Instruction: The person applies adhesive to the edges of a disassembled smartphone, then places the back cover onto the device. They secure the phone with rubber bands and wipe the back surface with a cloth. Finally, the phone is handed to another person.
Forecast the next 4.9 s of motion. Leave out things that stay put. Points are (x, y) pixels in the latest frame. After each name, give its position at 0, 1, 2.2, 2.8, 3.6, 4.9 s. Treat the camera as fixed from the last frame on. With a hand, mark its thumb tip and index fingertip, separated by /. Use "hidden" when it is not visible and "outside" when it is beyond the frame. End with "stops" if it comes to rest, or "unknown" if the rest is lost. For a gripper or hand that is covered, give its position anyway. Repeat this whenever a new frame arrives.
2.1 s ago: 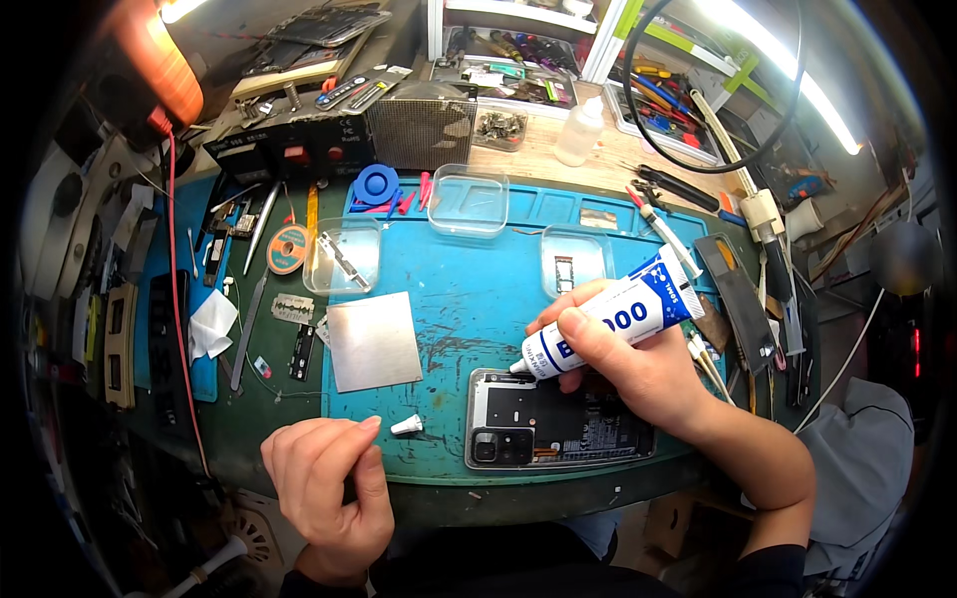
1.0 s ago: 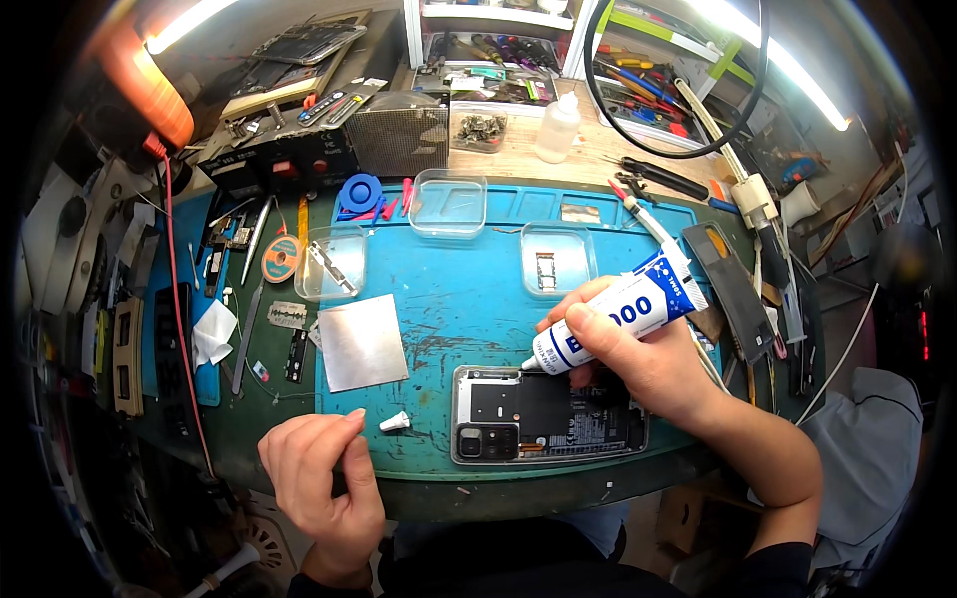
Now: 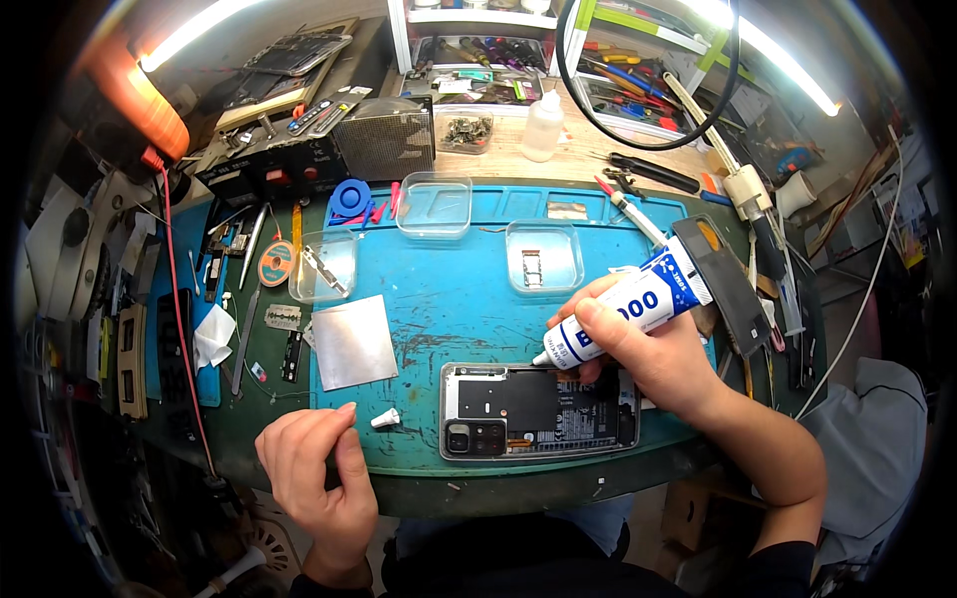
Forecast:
white and blue B-7000 glue tube: (627, 309) (645, 311) (669, 314) (681, 315) (693, 313) (709, 317)
right hand: (579, 305)/(566, 319) (602, 309)/(589, 319) (628, 310)/(615, 318) (645, 308)/(630, 321) (656, 311)/(642, 318) (675, 311)/(661, 323)

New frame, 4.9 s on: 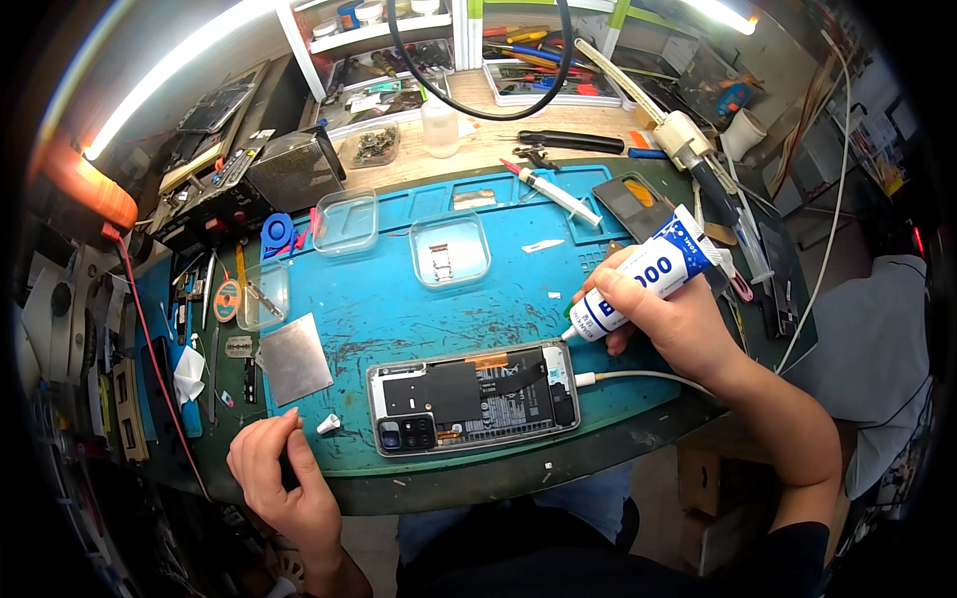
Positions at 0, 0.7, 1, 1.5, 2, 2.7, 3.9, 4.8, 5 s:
white and blue B-7000 glue tube: (643, 278) (650, 286) (649, 292) (651, 303) (653, 312) (652, 324) (659, 340) (724, 520) (516, 566)
right hand: (599, 278)/(593, 293) (605, 286)/(597, 297) (606, 294)/(598, 304) (605, 309)/(602, 311) (606, 321)/(602, 320) (606, 332)/(603, 336) (613, 351)/(607, 352) (725, 544)/(742, 483) (474, 562)/(485, 544)

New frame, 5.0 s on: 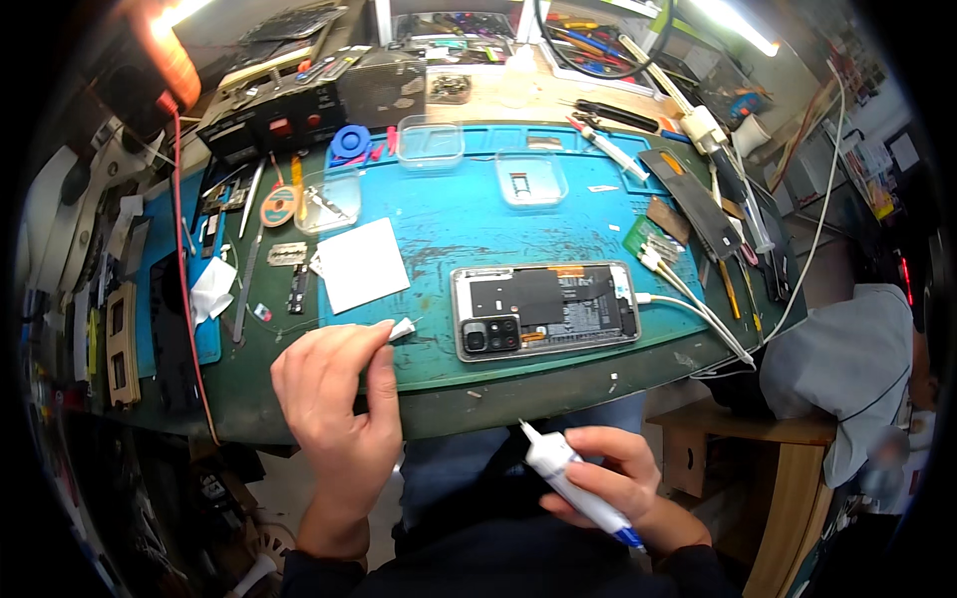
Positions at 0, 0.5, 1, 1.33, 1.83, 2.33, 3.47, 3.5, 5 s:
white and blue B-7000 glue tube: (583, 490) (529, 445) (533, 445) (678, 400) (657, 414) (541, 442) (553, 438) (553, 438) (585, 433)
left hand: (373, 350)/(384, 333) (390, 360)/(387, 339) (392, 363)/(387, 341) (489, 417)/(505, 392) (521, 540)/(538, 541) (487, 475)/(492, 455) (488, 465)/(492, 443) stops
right hand: (532, 497)/(557, 464) (489, 444)/(505, 407) (497, 441)/(506, 408) (670, 449)/(673, 352) (629, 457)/(639, 373) (497, 448)/(518, 403) (511, 440)/(531, 398) (511, 439)/(532, 398) (544, 431)/(564, 391)

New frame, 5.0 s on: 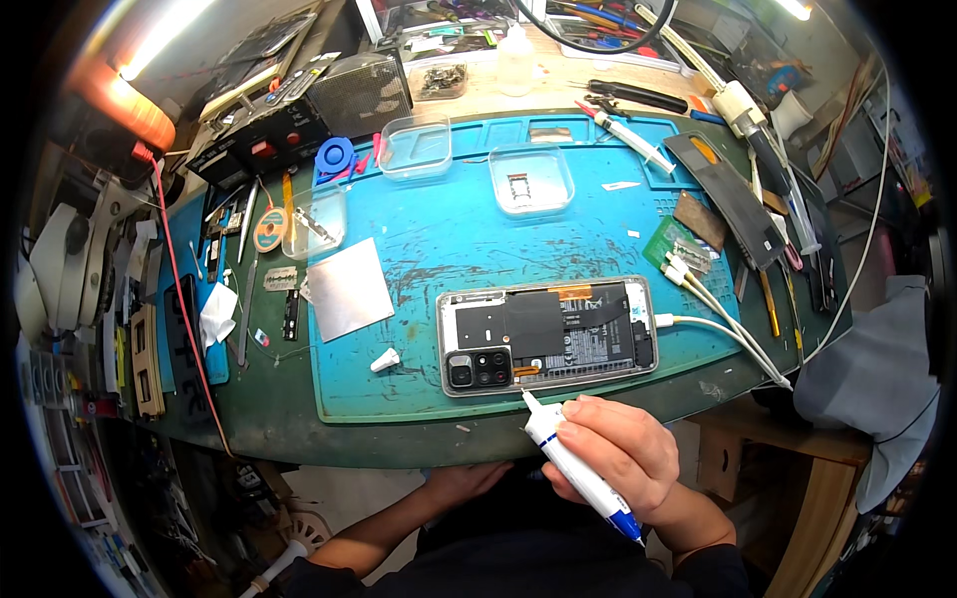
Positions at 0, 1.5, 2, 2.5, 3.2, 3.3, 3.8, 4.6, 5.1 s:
white and blue B-7000 glue tube: (583, 471) hidden (629, 461) (642, 460) (655, 455) (657, 455) (666, 454) (677, 449) (683, 449)

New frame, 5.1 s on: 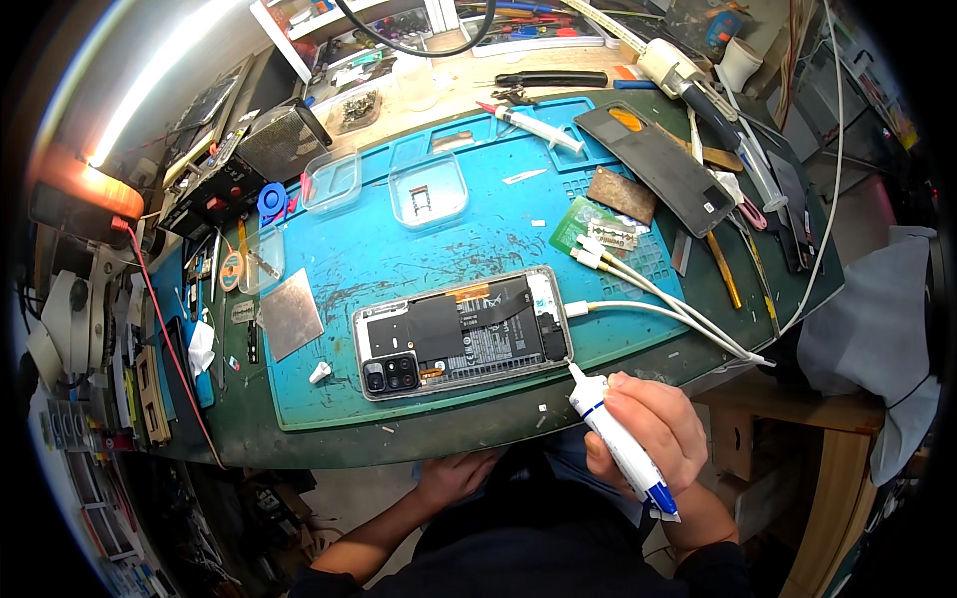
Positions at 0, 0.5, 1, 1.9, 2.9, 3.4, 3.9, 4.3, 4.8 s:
white and blue B-7000 glue tube: (624, 446) (664, 432) (516, 515) (354, 515) (369, 514) (377, 511) (391, 508) (423, 530) (632, 49)
small white glue cap: (320, 372) (320, 372) (320, 372) (311, 483) (337, 495) (361, 519) (401, 512) (456, 534) (713, 112)
left hand: (489, 459)/(492, 452) (489, 459)/(491, 454) (537, 541)/(521, 476) (393, 505)/(390, 500) (413, 508)/(404, 487) (418, 499)/(394, 478) (422, 506)/(400, 488) (444, 530)/(428, 516) (258, 412)/(266, 418)
right hand: (588, 423)/(608, 394) (607, 432)/(658, 368) (556, 499)/(505, 489) (320, 475)/(319, 454) (355, 482)/(348, 464) (388, 504)/(377, 479) (430, 509)/(437, 492) (458, 521)/(479, 521) (706, 97)/(691, 138)

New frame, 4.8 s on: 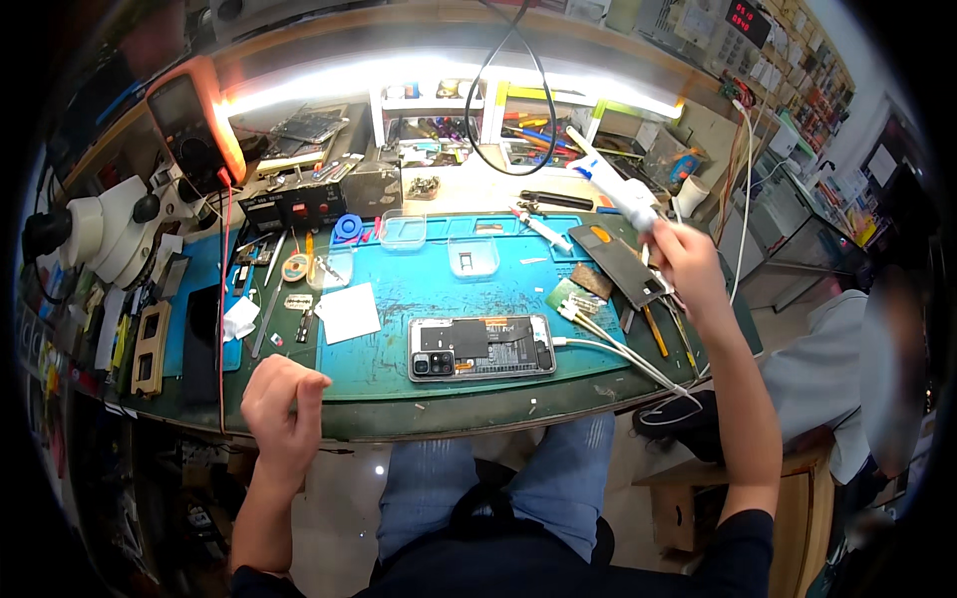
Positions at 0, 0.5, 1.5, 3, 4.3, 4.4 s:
white and blue B-7000 glue tube: (616, 190) (568, 180) stops
small white glue cap: (656, 230) (614, 185) (604, 181) stops
phone back cover, light blue outside and black inside: (618, 262) (618, 262) (501, 481) (610, 397) (492, 361) (499, 368)
left hand: (314, 371)/(315, 380) (314, 359)/(315, 345) (491, 494)/(494, 473) (372, 422)/(373, 431) (428, 399)/(421, 311) unknown
right hand: (656, 222)/(643, 248) (614, 193)/(628, 197) (558, 513)/(509, 485) (619, 487)/(584, 397) (532, 388)/(507, 335) (530, 390)/(506, 336)

